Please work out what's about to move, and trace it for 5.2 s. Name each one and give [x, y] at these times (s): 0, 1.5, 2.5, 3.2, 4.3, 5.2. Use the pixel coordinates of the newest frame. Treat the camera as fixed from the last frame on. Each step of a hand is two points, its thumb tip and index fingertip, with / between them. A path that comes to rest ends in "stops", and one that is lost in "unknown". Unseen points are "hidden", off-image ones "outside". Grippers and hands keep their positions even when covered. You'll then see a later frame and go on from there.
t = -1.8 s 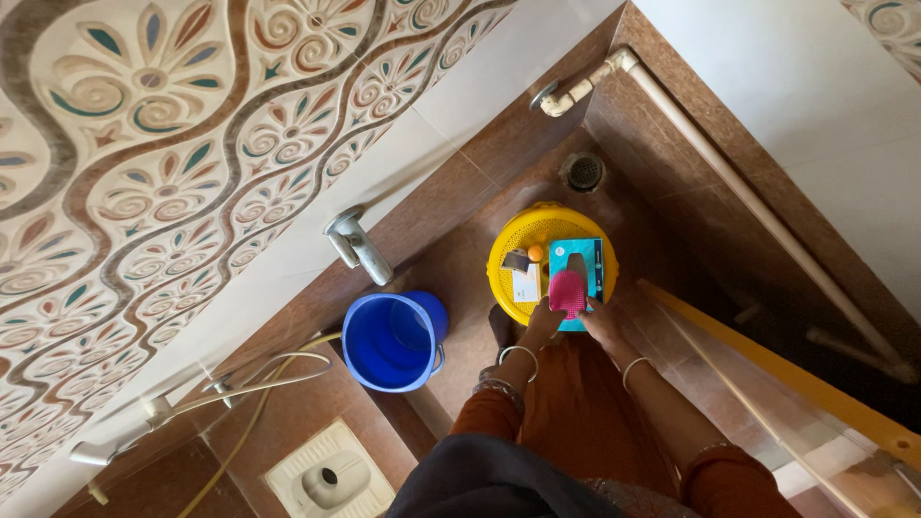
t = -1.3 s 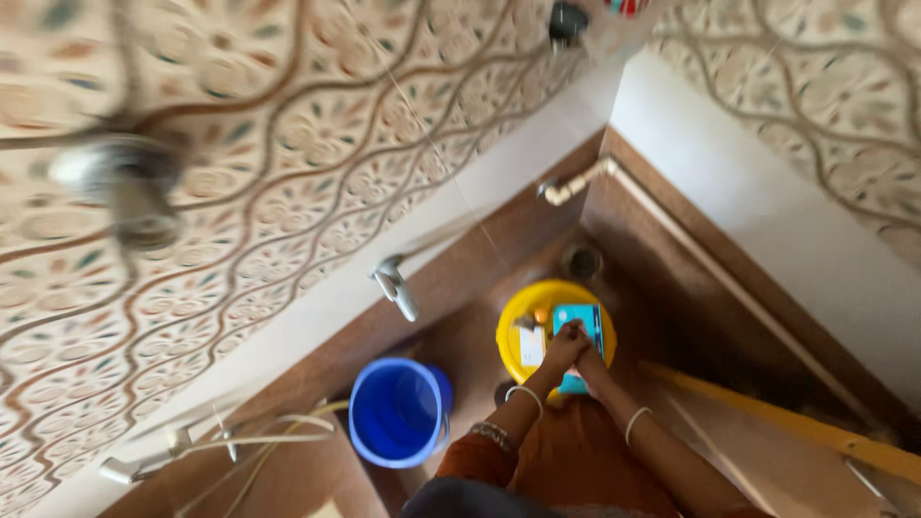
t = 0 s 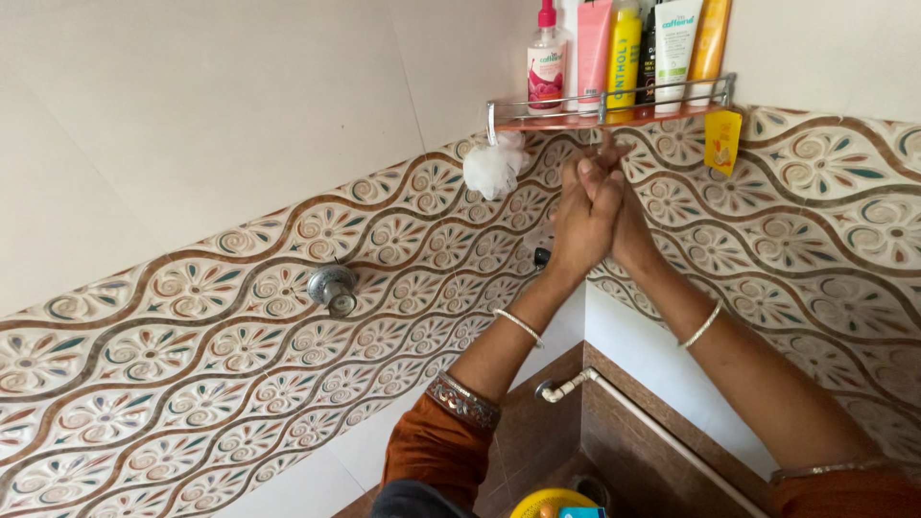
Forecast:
pink tube: [593, 52] [593, 52] [593, 46] [594, 54] [598, 49] [608, 41]
left hand: [615, 179]/[622, 151] [605, 74]/[603, 57] [599, 78]/[591, 67] [590, 84]/[581, 67] [588, 86]/[582, 81] [597, 75]/[585, 61]
right hand: [587, 164]/[578, 158] [617, 69]/[632, 38] [597, 74]/[617, 78] [615, 78]/[610, 71] [601, 93]/[605, 67] [606, 73]/[609, 55]

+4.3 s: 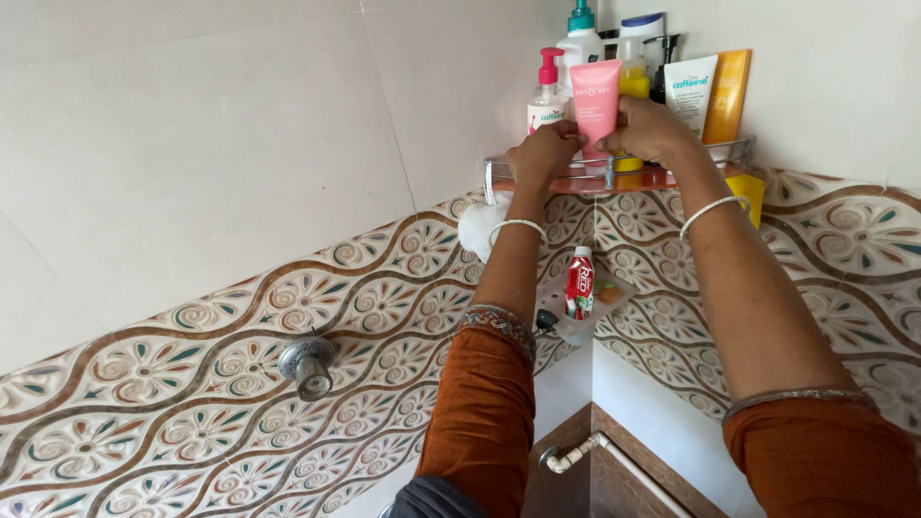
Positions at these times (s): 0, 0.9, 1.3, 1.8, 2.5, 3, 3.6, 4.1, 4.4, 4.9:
pink tube: [594, 105] [604, 98] [619, 75] [606, 129] [579, 316] [578, 387] [581, 484] outside outside outside
left hand: [584, 140]/[577, 133] [593, 129]/[579, 113] [597, 111]/[589, 84] [588, 173]/[581, 138] [563, 357]/[559, 327] [563, 423]/[557, 394] [568, 513]/[567, 491] outside outside outside
right hand: [599, 148]/[602, 119] [603, 127]/[606, 108] [610, 103]/[611, 85] [603, 160]/[599, 139] [578, 344]/[573, 323] [576, 411]/[572, 395] [580, 502]/[577, 488] outside outside outside

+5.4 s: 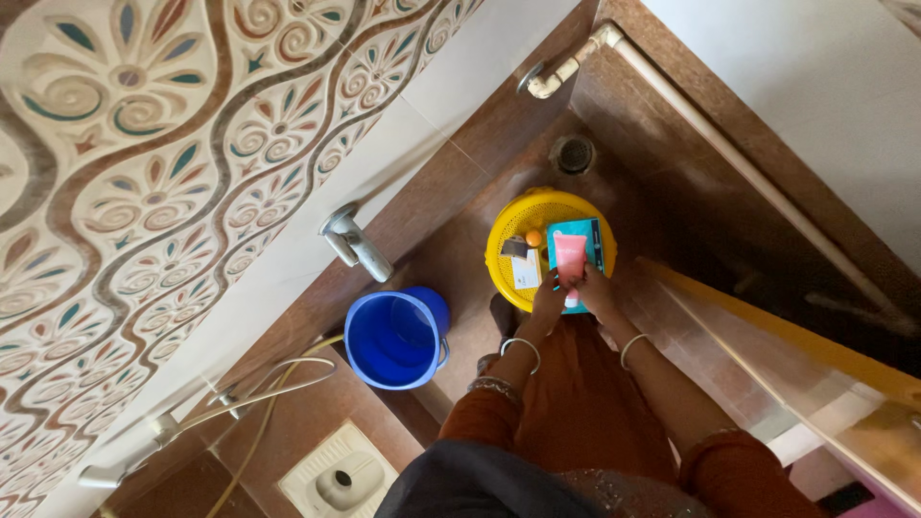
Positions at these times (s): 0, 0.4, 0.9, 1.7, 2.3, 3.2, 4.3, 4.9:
left hand: [569, 285]/[562, 265] [572, 280]/[556, 261] [585, 262]/[583, 249] [619, 221]/[618, 200] unknown
right hand: [567, 272]/[569, 264] [562, 274]/[564, 253] [566, 269]/[570, 249] [591, 209]/[584, 194] unknown

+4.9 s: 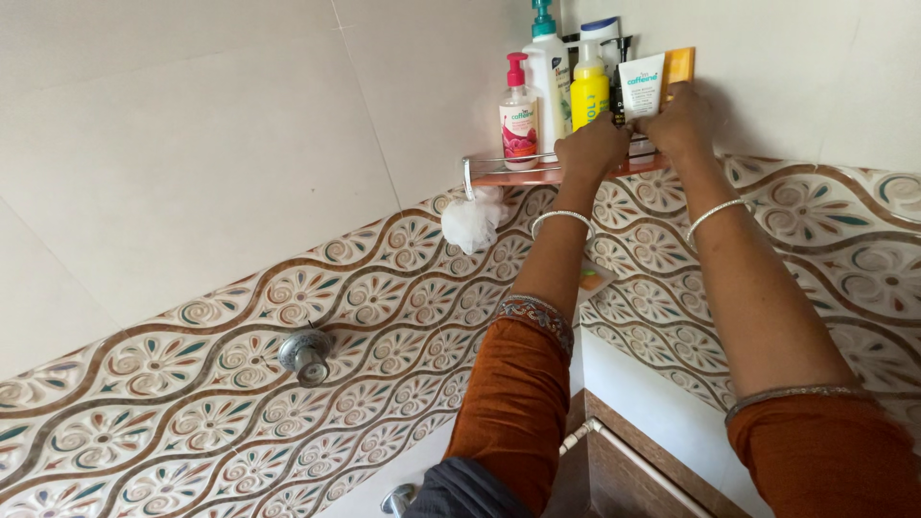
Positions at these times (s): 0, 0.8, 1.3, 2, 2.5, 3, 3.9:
white mCaffeine tube: [640, 94] [625, 91] [613, 92] [593, 107] stops
left hand: [630, 127]/[611, 127] [617, 123]/[605, 97] [615, 117]/[603, 103] [588, 133]/[583, 117] [591, 130]/[583, 119] stops
right hand: [636, 127]/[663, 99] [633, 121]/[647, 106] [630, 117]/[626, 98] [601, 131]/[615, 111] stops

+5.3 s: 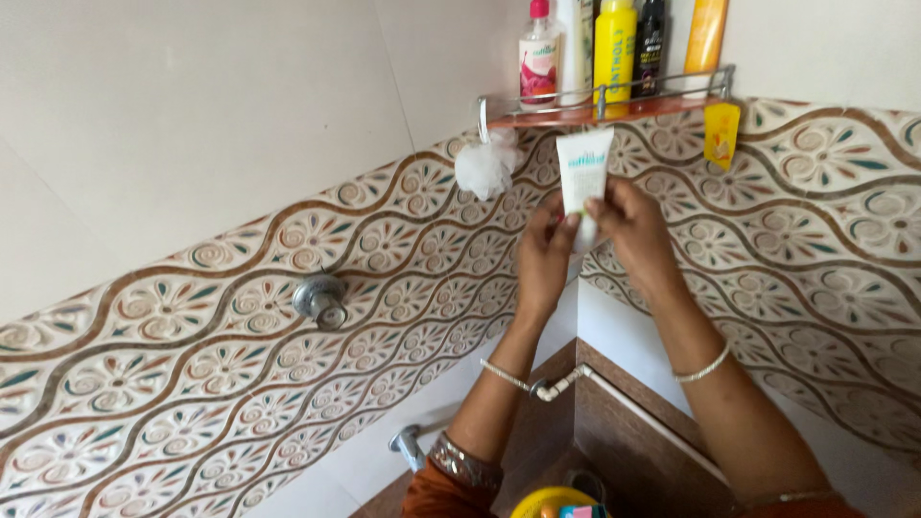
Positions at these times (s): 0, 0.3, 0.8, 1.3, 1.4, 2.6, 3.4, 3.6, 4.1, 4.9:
white mCaffeine tube: [583, 181] [564, 311] [555, 410] [563, 462] [565, 469] outside outside outside outside outside
left hand: [574, 220]/[566, 196] [556, 337]/[554, 322] [554, 430]/[555, 423] [564, 482]/[565, 476] [565, 487]/[566, 482] outside outside outside outside outside
right hand: [589, 203]/[584, 192] [569, 323]/[565, 318] [561, 423]/[559, 420] [570, 478]/[569, 475] [571, 485]/[571, 482] outside outside outside outside outside

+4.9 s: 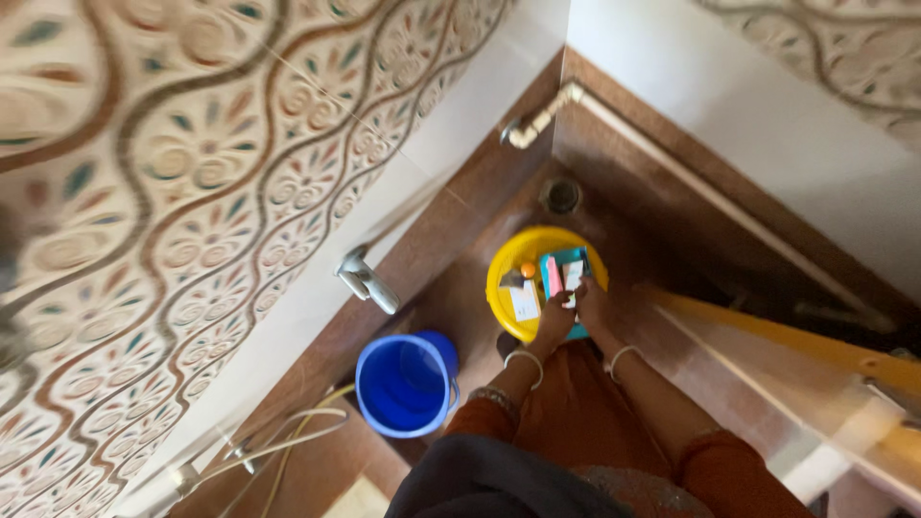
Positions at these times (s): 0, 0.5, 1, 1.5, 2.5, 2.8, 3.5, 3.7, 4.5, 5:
left hand: [577, 305]/[573, 287] [582, 263]/[587, 238] outside unknown
right hand: [576, 280]/[577, 270] [588, 239]/[578, 228] outside unknown

